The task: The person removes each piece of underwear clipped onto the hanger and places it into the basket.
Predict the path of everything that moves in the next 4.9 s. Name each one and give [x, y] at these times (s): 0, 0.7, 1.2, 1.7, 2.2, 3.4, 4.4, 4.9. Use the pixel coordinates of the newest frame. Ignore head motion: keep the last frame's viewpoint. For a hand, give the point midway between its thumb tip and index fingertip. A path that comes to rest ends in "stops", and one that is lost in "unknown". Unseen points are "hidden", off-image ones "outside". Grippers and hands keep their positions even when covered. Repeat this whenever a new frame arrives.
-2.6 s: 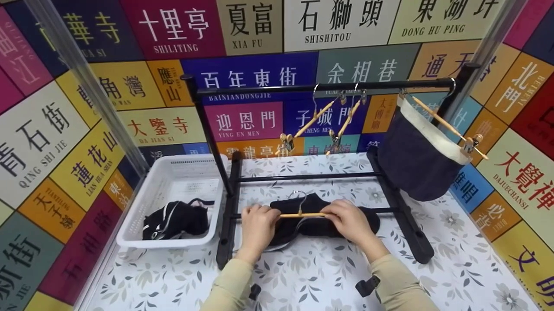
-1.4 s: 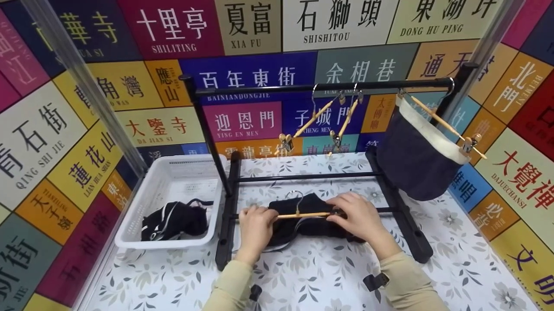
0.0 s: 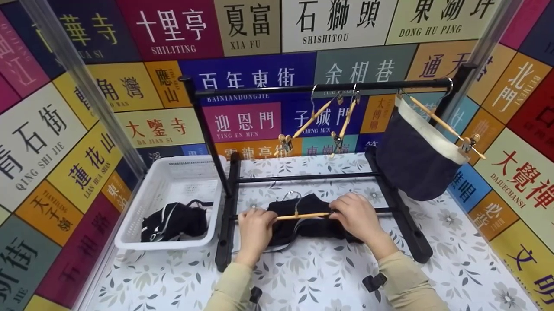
right hand: [334, 207] [333, 201] [334, 201] [333, 202] [330, 203] [323, 211] [326, 212] [332, 210]

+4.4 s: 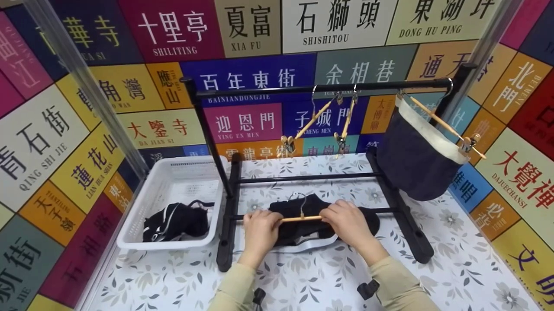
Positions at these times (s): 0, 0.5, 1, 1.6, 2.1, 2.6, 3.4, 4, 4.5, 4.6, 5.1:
wooden clip hanger: [302, 219] [308, 216] [315, 214] [324, 212] [327, 211] [329, 213] stops
left hand: [287, 215] [290, 212] [296, 214] [306, 222] [313, 225] [312, 226] [312, 230] [310, 237] stops
right hand: [326, 212] [333, 210] [339, 211] [346, 212] [349, 213] [350, 214] [350, 215] [350, 217] [351, 217] stops

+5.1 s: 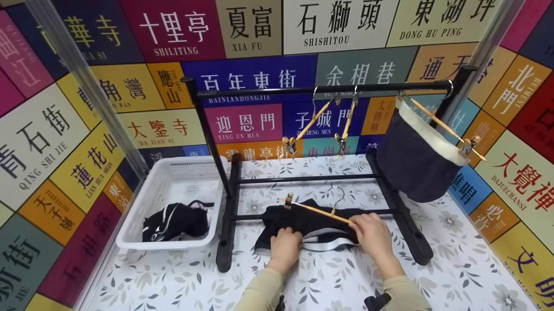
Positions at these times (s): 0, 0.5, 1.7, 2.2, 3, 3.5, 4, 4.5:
black underwear with gray waistband: [310, 225] [311, 228] [283, 223] [254, 211] [192, 197] [173, 198] [181, 206] [186, 215]
wooden clip hanger: [332, 216] [337, 213] [347, 208] [353, 203] [356, 202] [358, 202] [362, 196] [364, 189]
left hand: [306, 238] [300, 228] [264, 191] [241, 176] [173, 158] [147, 154] [163, 171] [173, 183]
right hand: [354, 218] [359, 216] [369, 212] [374, 206] [378, 205] [381, 205] [385, 199] [388, 194]

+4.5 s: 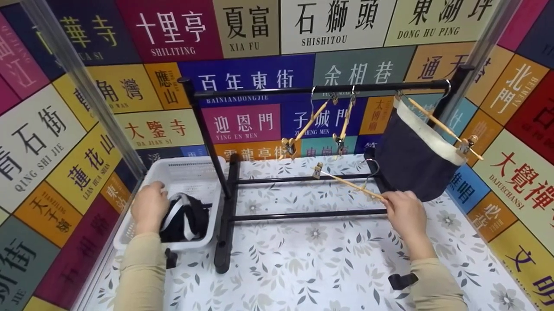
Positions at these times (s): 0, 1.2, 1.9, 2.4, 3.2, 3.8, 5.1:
wooden clip hanger: [363, 189] [372, 176] [381, 167] [388, 159] [399, 146] [409, 138] [410, 117]
left hand: [171, 185] [190, 196] [205, 198] [220, 203] [237, 209] [247, 216] [270, 226]
right hand: [386, 194] [396, 180] [406, 173] [412, 164] [424, 152] [435, 144] [439, 125]

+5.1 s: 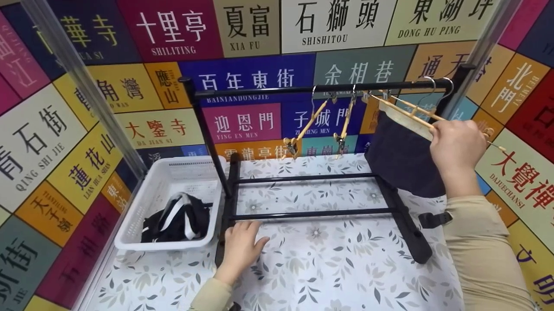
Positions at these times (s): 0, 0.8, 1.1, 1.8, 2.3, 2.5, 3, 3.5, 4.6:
left hand: [271, 225] [288, 227] [290, 229] [293, 232] [305, 227] [311, 225] [320, 222] [323, 219] [326, 218]
right hand: [440, 124] [427, 123] [425, 125] [428, 126] [429, 126] [428, 126] [430, 124] [439, 116] [454, 121]

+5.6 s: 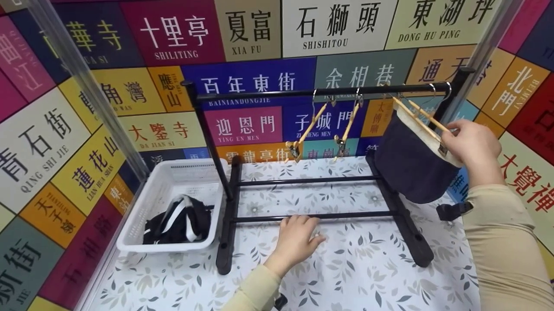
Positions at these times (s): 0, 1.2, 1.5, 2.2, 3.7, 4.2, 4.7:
navy underwear with cream waistband: [415, 159] [425, 152] [431, 157] [424, 186] [391, 208] [382, 208] [375, 212]
wooden clip hanger: [440, 125] [452, 117] [459, 122] [447, 154] [395, 185] [382, 189] [371, 194]
left hand: [327, 223] [343, 219] [343, 218] [344, 208] [333, 192] [327, 190] [318, 187]
right hand: [450, 127] [471, 124] [478, 130] [464, 159] [413, 190] [405, 194] [396, 199]

